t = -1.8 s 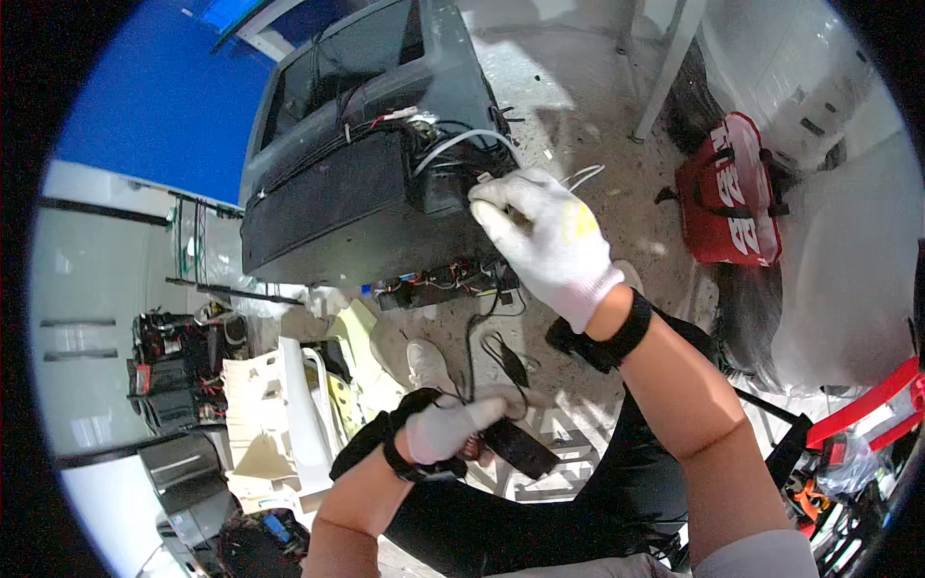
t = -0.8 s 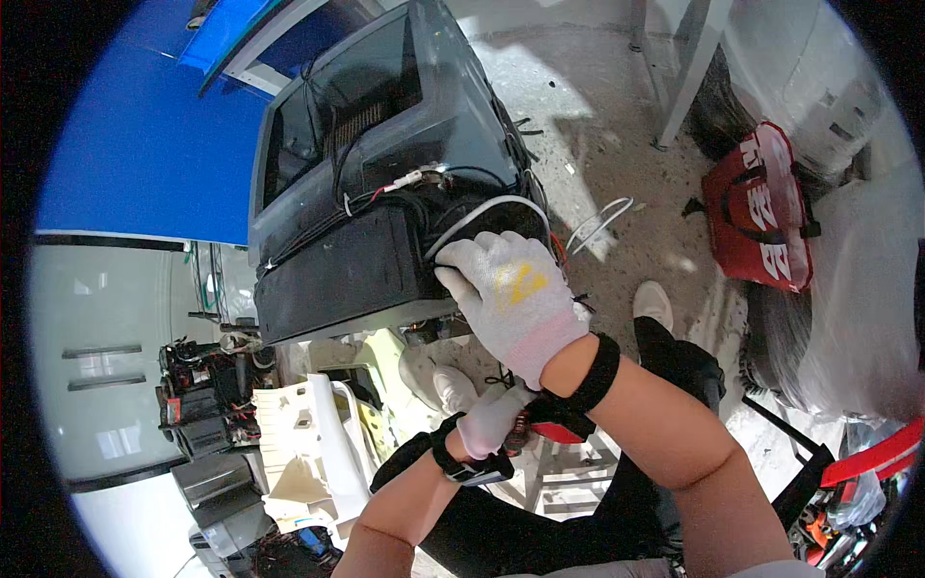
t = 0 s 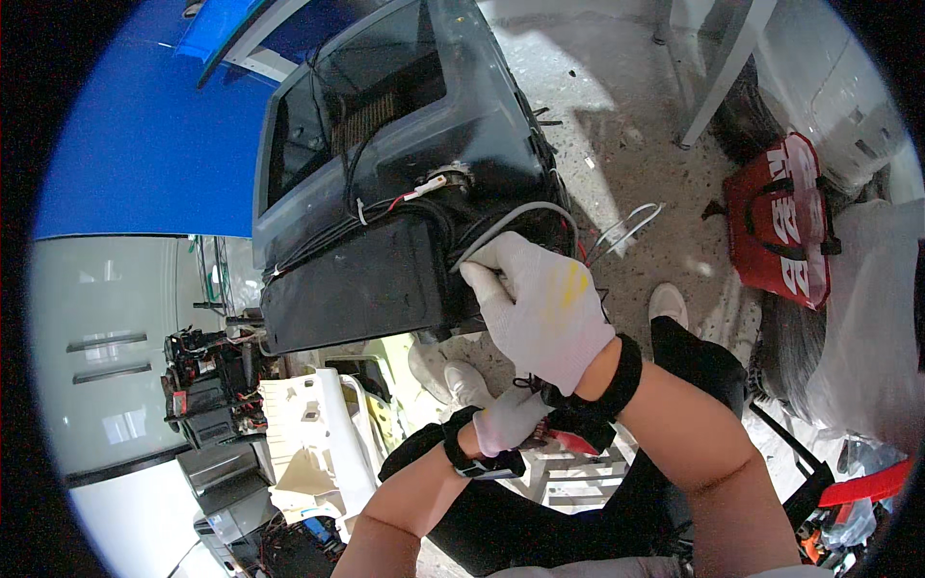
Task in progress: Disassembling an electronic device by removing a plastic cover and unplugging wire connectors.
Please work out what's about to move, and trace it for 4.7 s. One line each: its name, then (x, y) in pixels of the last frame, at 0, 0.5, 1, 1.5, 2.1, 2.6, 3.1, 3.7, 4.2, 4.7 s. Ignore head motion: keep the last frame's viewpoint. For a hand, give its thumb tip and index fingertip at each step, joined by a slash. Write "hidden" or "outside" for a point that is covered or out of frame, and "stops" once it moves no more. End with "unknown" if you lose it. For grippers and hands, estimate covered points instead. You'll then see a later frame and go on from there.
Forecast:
black USB cable with small module: (529, 384) (522, 365) (545, 352) (545, 384) (452, 440) (460, 445) (478, 431) (487, 427) (469, 409) (515, 412)
red and black folding hex key set: (541, 432) (535, 429) (534, 423) (531, 444) (468, 499) (457, 506) (434, 476) (445, 465) (432, 435) (503, 459)
left hand: (559, 396)/(563, 386) (552, 392)/(560, 399) (558, 377)/(575, 384) (546, 402)/(566, 378) (489, 465)/(505, 462) (476, 463)/(503, 479) (436, 425)/(465, 441) (443, 419)/(468, 411) (417, 395)/(436, 383) (497, 422)/(512, 412)
right hand: (475, 273)/(480, 265) (485, 264)/(492, 259) (639, 218)/(631, 238) (717, 248)/(684, 260) (479, 439)/(469, 431) (464, 447)/(456, 396) (511, 446)/(540, 427) (519, 444)/(523, 406) (496, 434)/(495, 398) (486, 394)/(472, 365)

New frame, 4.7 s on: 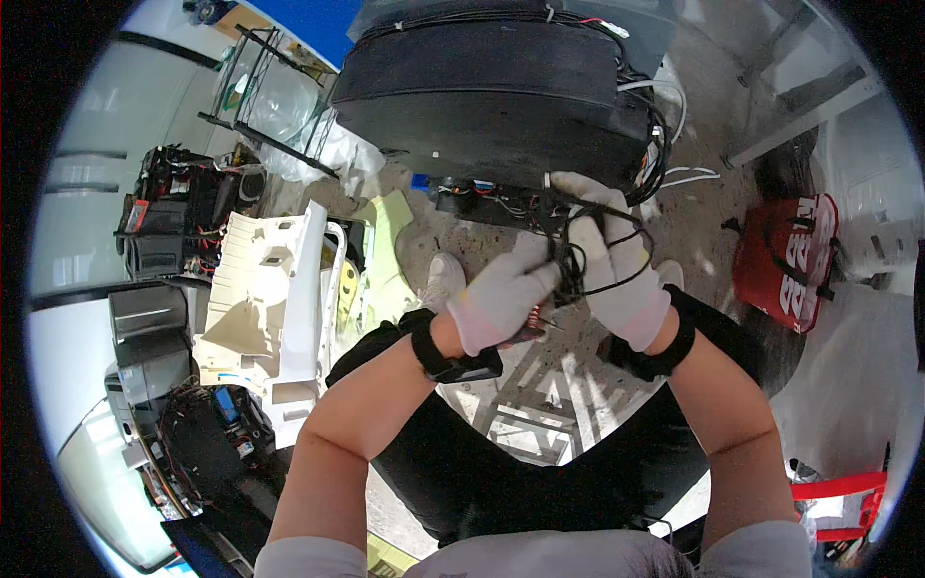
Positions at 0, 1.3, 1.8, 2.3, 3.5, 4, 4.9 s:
black USB cable with small module: (578, 257) (211, 181) (232, 213) hidden hidden hidden hidden
red and black folding hex key set: (532, 319) hidden (247, 239) hidden (256, 282) (358, 472) (593, 240)
left hand: (548, 267)/(557, 270) (271, 272)/(299, 271) (257, 310)/(272, 300) (251, 303)/(269, 297) (194, 252)/(211, 229) (197, 450)/(254, 430) (560, 282)/(540, 236)
right hand: (572, 215)/(561, 186) (274, 116)/(289, 124) (393, 73)/(407, 62) (431, 43)/(439, 37) outside (511, 417)/(503, 445) (601, 252)/(577, 239)

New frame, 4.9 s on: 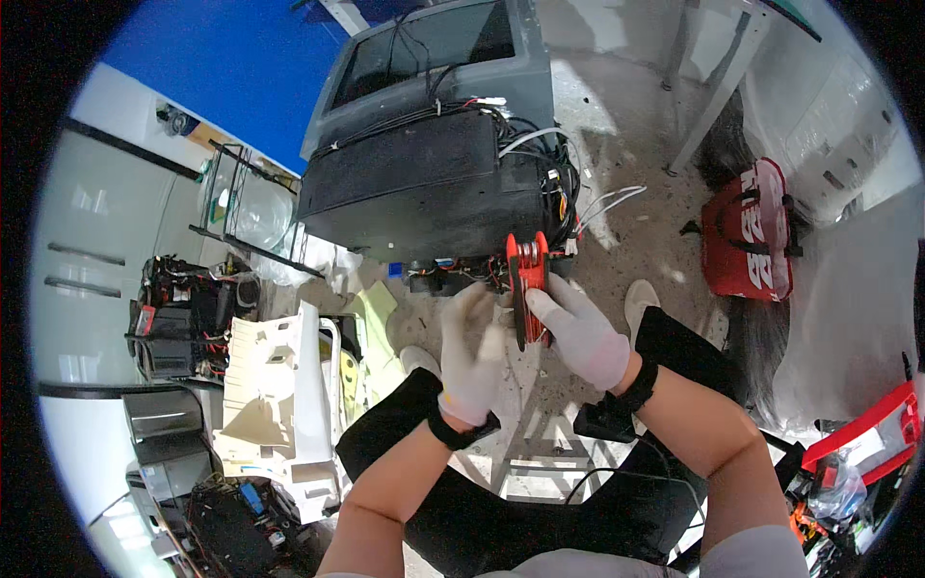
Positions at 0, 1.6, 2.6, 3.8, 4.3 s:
red and black folding hex key set: (528, 286) (495, 361) stops
left hand: (509, 329)/(484, 295) (355, 258)/(349, 245) (355, 264)/(348, 250) (348, 270)/(329, 245) (344, 273)/(325, 251)
right hand: (535, 294)/(517, 289) (501, 385)/(506, 372) (503, 383)/(510, 366) (499, 384)/(506, 366) (499, 386)/(510, 373)

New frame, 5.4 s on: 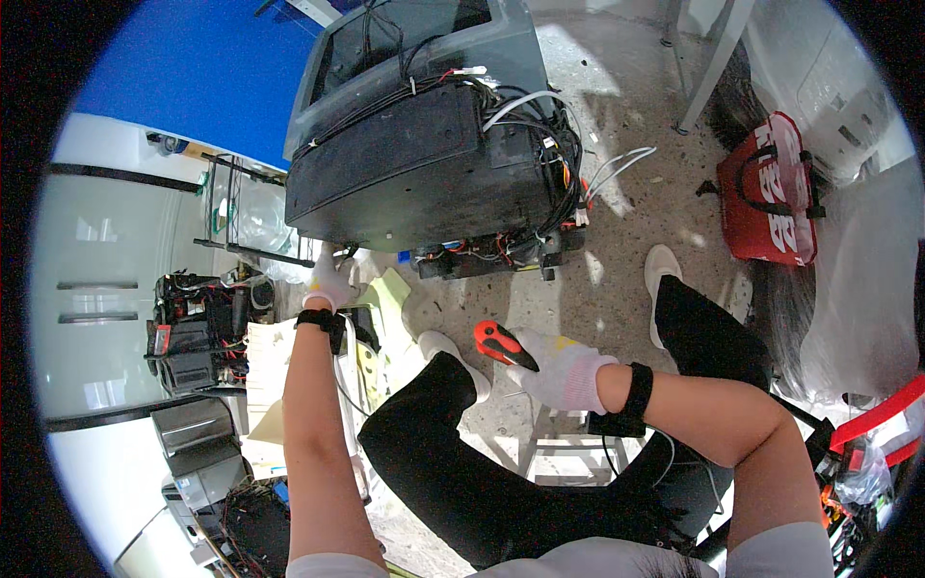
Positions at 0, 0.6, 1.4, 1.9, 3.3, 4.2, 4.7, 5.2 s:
red and black folding hex key set: (504, 345) (502, 345) (496, 488) (558, 516) (704, 204) (458, 270) (449, 268) (445, 263)
black plastic cover panel: (426, 205) (426, 205) (426, 205) (426, 205) (669, 175) (594, 265) stops
left hand: (349, 263)/(340, 240) (363, 251)/(346, 263) (443, 464)/(443, 427) (509, 459)/(519, 412) (509, 348)/(538, 339) (442, 294)/(456, 261) (428, 270)/(473, 271) (443, 276)/(452, 269)
right hand: (514, 374)/(523, 350) (513, 373)/(524, 352) (517, 517)/(486, 469) (572, 535)/(559, 493) (691, 202)/(688, 207) (461, 267)/(457, 246) (450, 252)/(449, 233) (461, 242)/(457, 235)

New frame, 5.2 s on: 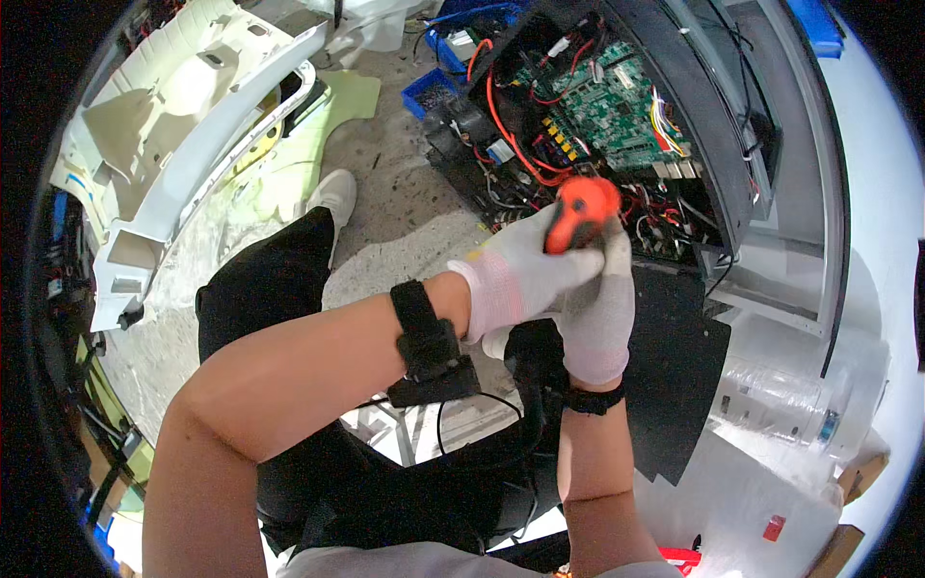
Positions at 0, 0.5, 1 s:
red and black folding hex key set: (578, 220) (499, 230) (538, 230)
left hand: (595, 246)/(586, 238) (536, 205)/(531, 206) (520, 172)/(561, 228)
right hand: (621, 237)/(589, 204) (625, 250)/(604, 222) (580, 258)/(582, 229)

